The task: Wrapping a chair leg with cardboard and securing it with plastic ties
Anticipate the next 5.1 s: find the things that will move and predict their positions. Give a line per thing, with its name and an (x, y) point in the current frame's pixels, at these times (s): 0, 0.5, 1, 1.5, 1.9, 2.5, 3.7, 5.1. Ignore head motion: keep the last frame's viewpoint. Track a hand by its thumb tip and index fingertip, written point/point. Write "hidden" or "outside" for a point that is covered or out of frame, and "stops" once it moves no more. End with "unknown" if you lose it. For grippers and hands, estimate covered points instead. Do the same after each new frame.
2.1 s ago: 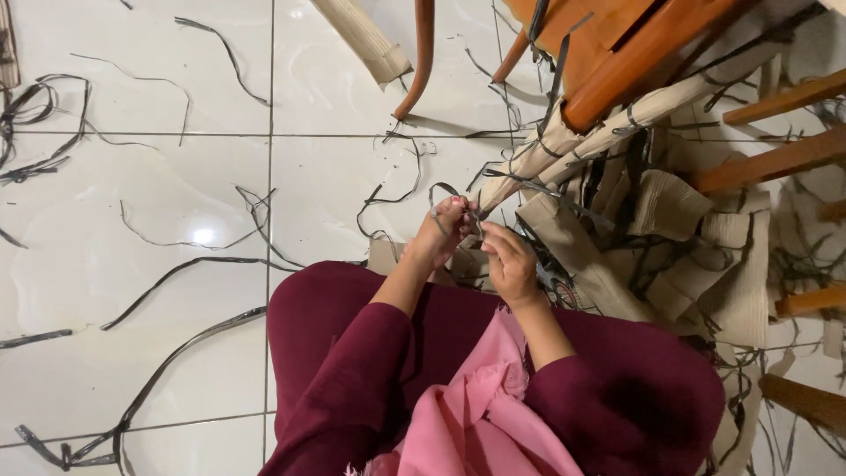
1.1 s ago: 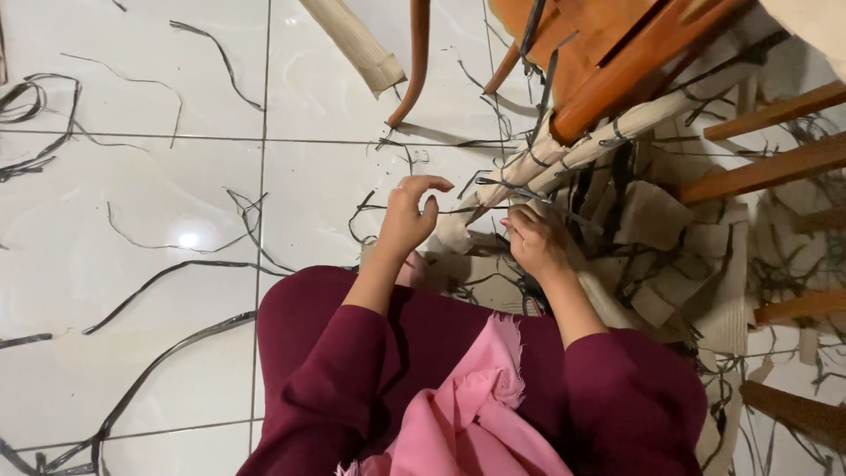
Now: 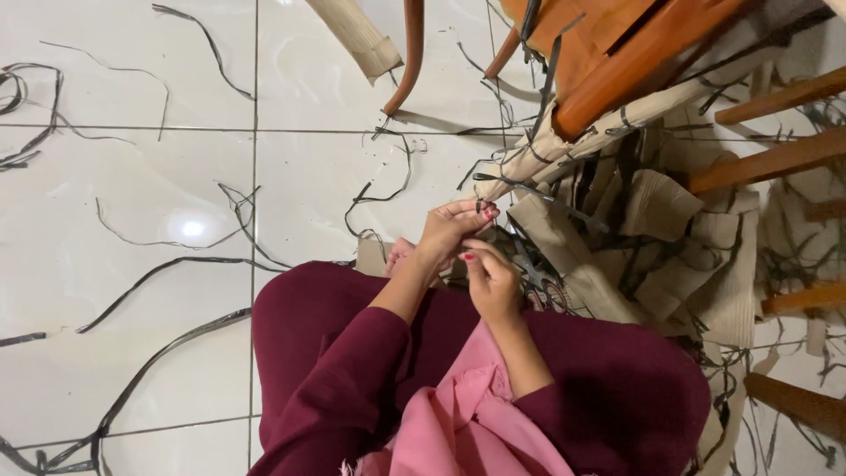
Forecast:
left hand: (489, 212)/(484, 204) (482, 218)/(481, 203) (478, 223)/(479, 205) (477, 226)/(479, 205) (474, 226)/(477, 207) (479, 207)/(476, 206) (475, 213)/(476, 213) (470, 202)/(467, 201)
right hand: (467, 251)/(461, 257) (490, 219)/(487, 213) (484, 217)/(483, 215) (474, 219)/(472, 213) (481, 216)/(481, 210) (484, 209)/(484, 209) (479, 208)/(486, 204) (492, 209)/(493, 206)

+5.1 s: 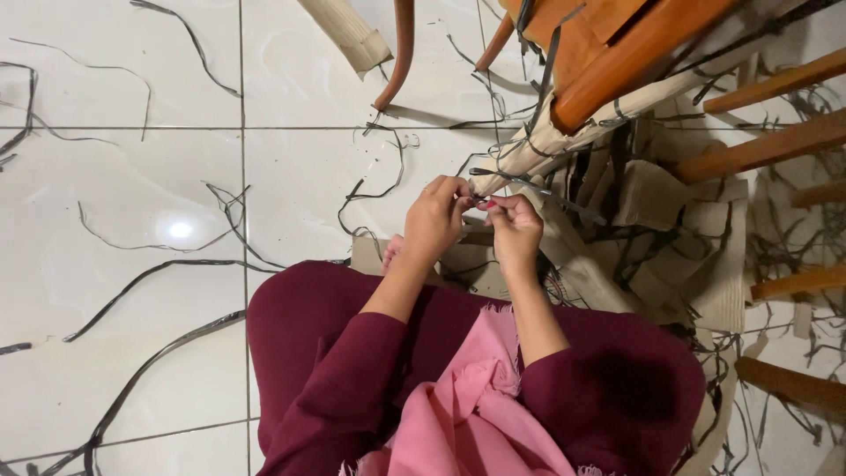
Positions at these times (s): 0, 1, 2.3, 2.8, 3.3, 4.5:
black plastic tie: (477, 200) (470, 237) (476, 224) (470, 212) (462, 206) (475, 201)
scissors with black and red handles: (550, 278) (550, 278) (560, 260) (522, 263) (511, 238) (504, 253)
left hand: (469, 197)/(465, 196) (480, 239)/(478, 248) (467, 228)/(482, 226) (460, 225)/(467, 226) (453, 223)/(461, 228) (475, 196)/(469, 194)
right hand: (490, 204)/(491, 201) (469, 285)/(467, 270) (539, 277)/(544, 277) (530, 291)/(511, 274) (512, 252)/(508, 260) (505, 259)/(510, 243)

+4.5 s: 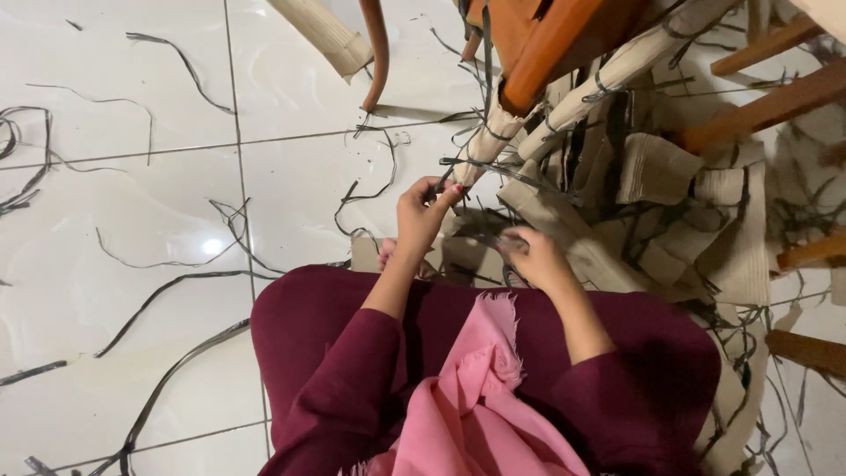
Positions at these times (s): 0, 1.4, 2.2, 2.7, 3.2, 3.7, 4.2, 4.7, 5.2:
black plastic tie: (440, 186) (431, 215) (465, 229) (460, 213) (461, 216) (487, 213) (470, 216) (464, 213) (447, 207)
scissors with black and red handles: (500, 243) (527, 251) stops
left hand: (460, 189)/(454, 187) (387, 175)/(397, 180) (443, 226)/(440, 190) (452, 219)/(450, 197) (448, 219)/(445, 185) (451, 220)/(447, 199) (452, 220)/(446, 200) (456, 218)/(447, 200) (447, 218)/(440, 185)
right hand: (501, 249)/(505, 232) (456, 225)/(448, 228) (454, 232)/(463, 223) (468, 205)/(467, 202) (460, 220)/(456, 215) (518, 215)/(514, 213) (485, 192)/(480, 207) (475, 203)/(475, 203) (442, 216)/(453, 206)

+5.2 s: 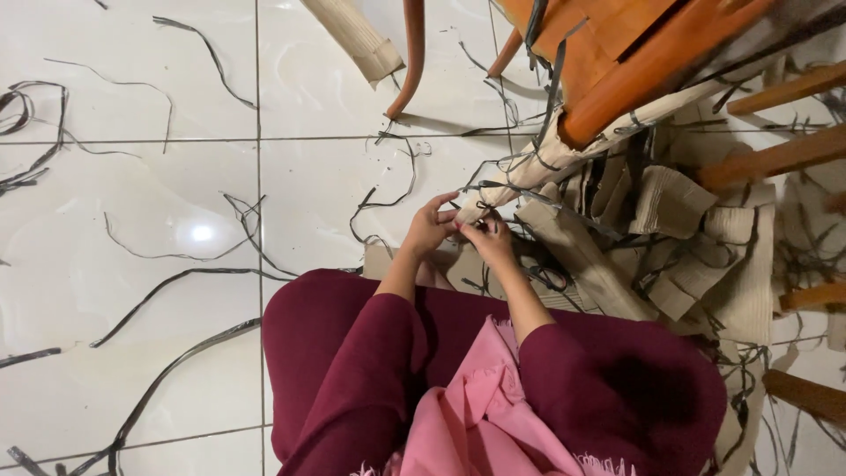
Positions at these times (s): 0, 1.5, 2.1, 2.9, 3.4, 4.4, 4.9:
black plastic tie: (463, 217) (476, 239) (484, 239) (493, 251) (487, 247) (479, 242) (474, 224)
left hand: (462, 228)/(457, 195) (476, 245)/(479, 242) (480, 243)/(475, 249) (477, 244)/(475, 250) (480, 247)/(493, 233) (472, 236)/(474, 227) (471, 225)/(474, 224)
right hand: (457, 225)/(468, 217) (482, 252)/(478, 247) (500, 230)/(498, 238) (478, 241)/(471, 224) (482, 246)/(475, 239) (466, 234)/(468, 228) (475, 230)/(474, 229)

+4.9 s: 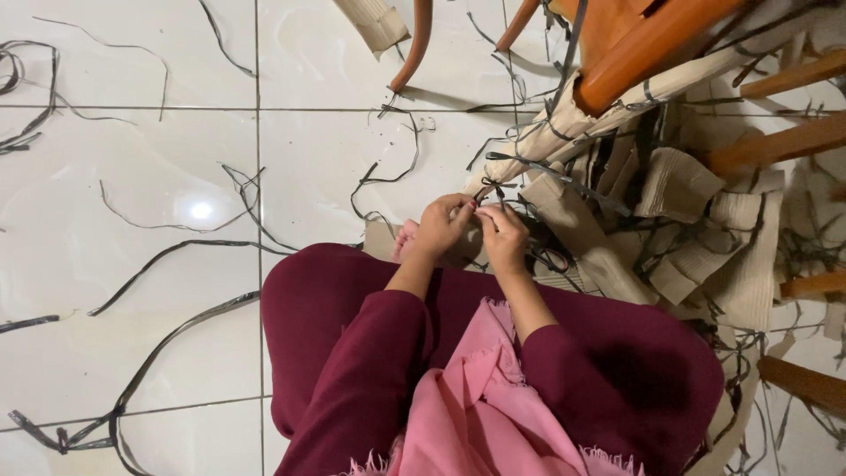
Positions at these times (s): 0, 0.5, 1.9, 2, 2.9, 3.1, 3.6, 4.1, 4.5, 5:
left hand: (474, 205)/(477, 204) (468, 220)/(463, 195) (435, 180)/(432, 164) (436, 180)/(434, 167) (428, 178)/(429, 173) (454, 183)/(462, 194) (468, 207)/(469, 204) (478, 210)/(474, 204) stops
right hand: (478, 209)/(478, 208) (480, 210)/(477, 211) (482, 211)/(482, 217) (483, 211)/(482, 217) (484, 215)/(490, 218) (484, 214)/(493, 219) (484, 215)/(493, 216) (468, 239)/(463, 238) (493, 216)/(498, 207) (486, 215)/(488, 210)

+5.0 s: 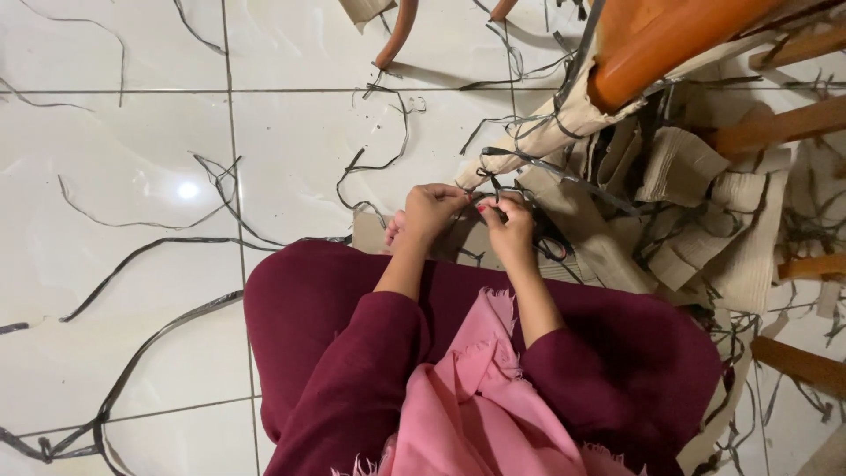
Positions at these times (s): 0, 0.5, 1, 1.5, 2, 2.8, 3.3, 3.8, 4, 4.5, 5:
left hand: (469, 201)/(464, 195) (465, 204)/(463, 198) (462, 204)/(461, 198) (460, 201)/(462, 192) (467, 199)/(462, 196) (461, 201)/(445, 189) (451, 197)/(443, 192) (457, 207)/(461, 196) (456, 204)/(456, 197) (452, 186)/(454, 184) (442, 175)/(449, 175)
right hand: (481, 205)/(482, 200) (472, 196)/(475, 191) (470, 198)/(468, 194) (474, 196)/(468, 194) (473, 201)/(466, 194) (465, 212)/(469, 204) (479, 208)/(480, 201) (475, 206)/(476, 199) (474, 205)/(476, 196) (474, 211)/(474, 203) (493, 207)/(493, 206)

